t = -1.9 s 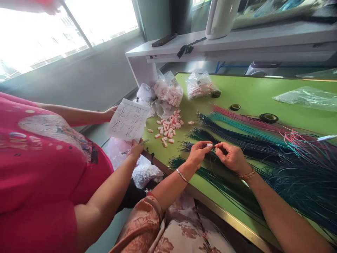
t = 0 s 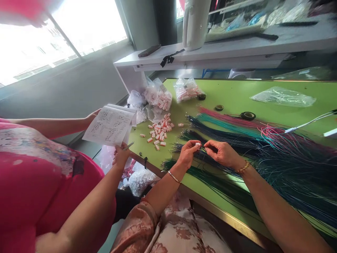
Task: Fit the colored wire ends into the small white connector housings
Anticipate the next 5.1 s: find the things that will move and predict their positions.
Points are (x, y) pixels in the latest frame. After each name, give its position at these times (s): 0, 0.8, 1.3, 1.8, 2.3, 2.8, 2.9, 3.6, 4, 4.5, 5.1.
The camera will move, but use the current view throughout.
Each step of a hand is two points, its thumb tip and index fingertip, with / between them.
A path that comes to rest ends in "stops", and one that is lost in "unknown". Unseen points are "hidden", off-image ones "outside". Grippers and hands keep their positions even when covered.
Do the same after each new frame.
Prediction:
small white connector housing: (198, 144) (199, 143) (199, 142) (198, 141) (198, 141) (198, 141) (198, 142) (199, 142) (198, 142) (200, 141) (206, 137)
thin teal wire: hidden hidden hidden hidden hidden hidden (219, 120) (220, 119) (208, 115) (208, 128) (213, 136)
left hand: (201, 145)/(200, 144) (201, 144)/(199, 141) (201, 143)/(199, 140) (200, 141)/(198, 139) (200, 142)/(198, 139) (199, 142)/(198, 139) (199, 142)/(198, 139) (200, 142)/(198, 139) (200, 142)/(198, 139) (203, 141)/(200, 138) (208, 138)/(206, 134)
right hand: (205, 149)/(205, 151) (207, 148)/(205, 148) (224, 122)/(223, 123) (221, 122)/(219, 122) (221, 122)/(219, 122) (221, 122)/(219, 121) (222, 121)/(219, 122) (222, 118)/(221, 117) (208, 119)/(207, 116) (209, 130)/(209, 131) (214, 138)/(215, 139)

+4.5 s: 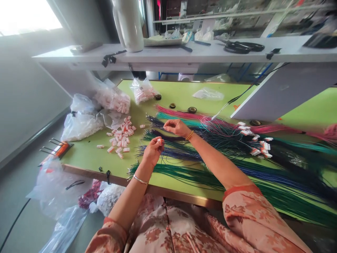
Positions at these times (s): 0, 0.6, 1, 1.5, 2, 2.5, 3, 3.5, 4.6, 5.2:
small white connector housing: (160, 141) (164, 135) (164, 135) (165, 136) (163, 135) (164, 137) (161, 137) (161, 136) (164, 136) (164, 136)
thin teal wire: (163, 127) (168, 133) (169, 134) (168, 135) (167, 135) (167, 136) hidden hidden hidden hidden
thin pink wire: hidden hidden hidden hidden hidden hidden (173, 111) (174, 111) (166, 133) (168, 136)
right hand: (164, 129)/(165, 129) (169, 135)/(170, 136) (170, 136)/(171, 137) (170, 136)/(170, 138) (169, 136)/(168, 137) (168, 139)/(168, 140) (175, 113)/(174, 113) (176, 112)/(175, 113) (168, 135)/(168, 136) (172, 138)/(171, 140)

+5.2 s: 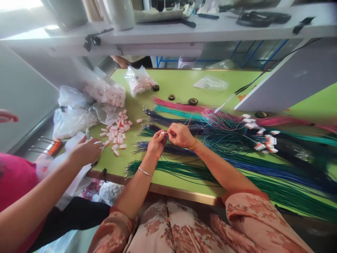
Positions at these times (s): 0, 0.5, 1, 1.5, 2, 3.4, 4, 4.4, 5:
black tape roll: (193, 102) (193, 102) (193, 102) (193, 102) (193, 102) hidden (176, 137) (180, 139) (174, 139)
thin pink wire: (167, 132) (167, 133) (166, 132) (168, 128) (176, 130) (177, 130) hidden hidden hidden
left hand: (165, 133)/(162, 131) (166, 134)/(163, 133) (166, 134)/(163, 133) (167, 127)/(164, 124) (167, 133)/(170, 127) (171, 134)/(172, 140) (170, 137)/(172, 139) (173, 133)/(173, 137) (171, 132)/(171, 134)
right hand: (170, 134)/(170, 136) (169, 136)/(168, 137) (167, 135)/(167, 136) (162, 145)/(165, 121) (187, 130)/(184, 129) unknown

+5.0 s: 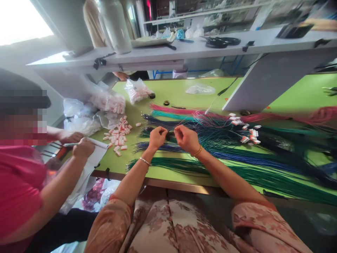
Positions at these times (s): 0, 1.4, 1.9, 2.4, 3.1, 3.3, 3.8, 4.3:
black tape roll: (170, 136) (166, 130) (170, 136) (170, 139) (171, 142) (171, 144) hidden hidden
left hand: (166, 131)/(167, 133) (166, 135)/(164, 134) (167, 134)/(165, 134) (166, 137)/(167, 138) (167, 136)/(166, 139) (170, 136)/(167, 139) (169, 138)/(168, 141) unknown
right hand: (174, 132)/(174, 131) (166, 133)/(170, 127) (169, 137)/(171, 135) (162, 130)/(162, 128) (168, 136)/(170, 142) (169, 138)/(170, 143) (169, 142)/(171, 147) (159, 132)/(159, 125)

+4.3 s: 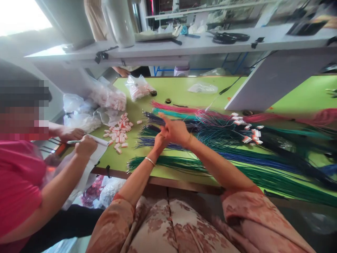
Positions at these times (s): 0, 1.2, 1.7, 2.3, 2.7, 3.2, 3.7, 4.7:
small white connector housing: hidden (257, 111) (235, 115) (231, 117) stops
small white connector housing: hidden hidden hidden hidden hidden (118, 147) (119, 150) (129, 156)
thin green wire: hidden hidden hidden hidden hidden (152, 157) (148, 156) (134, 155)
right hand: (161, 130)/(161, 123) (232, 118)/(234, 118) (235, 121)/(246, 116) (162, 149)/(161, 143) (161, 145)/(160, 144) (154, 156)/(153, 156) (152, 158)/(152, 158) (135, 157)/(137, 158)

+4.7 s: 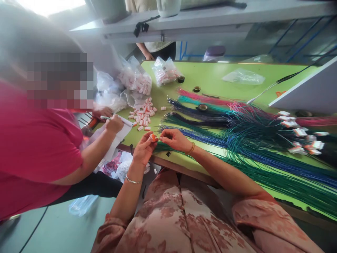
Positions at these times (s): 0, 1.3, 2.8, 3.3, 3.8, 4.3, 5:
small white connector housing: (153, 138) (166, 136) (165, 137) (166, 140) (164, 137) (164, 138) (167, 134)
thin green wire: (159, 138) (171, 139) (170, 138) (169, 141) (170, 142) (170, 142) hidden
left hand: (152, 138)/(151, 133) (166, 135)/(165, 131) (168, 137)/(164, 135) (170, 140)/(165, 139) (166, 138)/(163, 136) (166, 138)/(163, 137) (168, 134)/(166, 131)
right hand: (160, 139)/(162, 141) (174, 141)/(175, 145) (172, 142)/(170, 146) (169, 144)/(172, 148) (172, 131)/(173, 131) (170, 127)/(169, 127) (172, 136)/(174, 138)

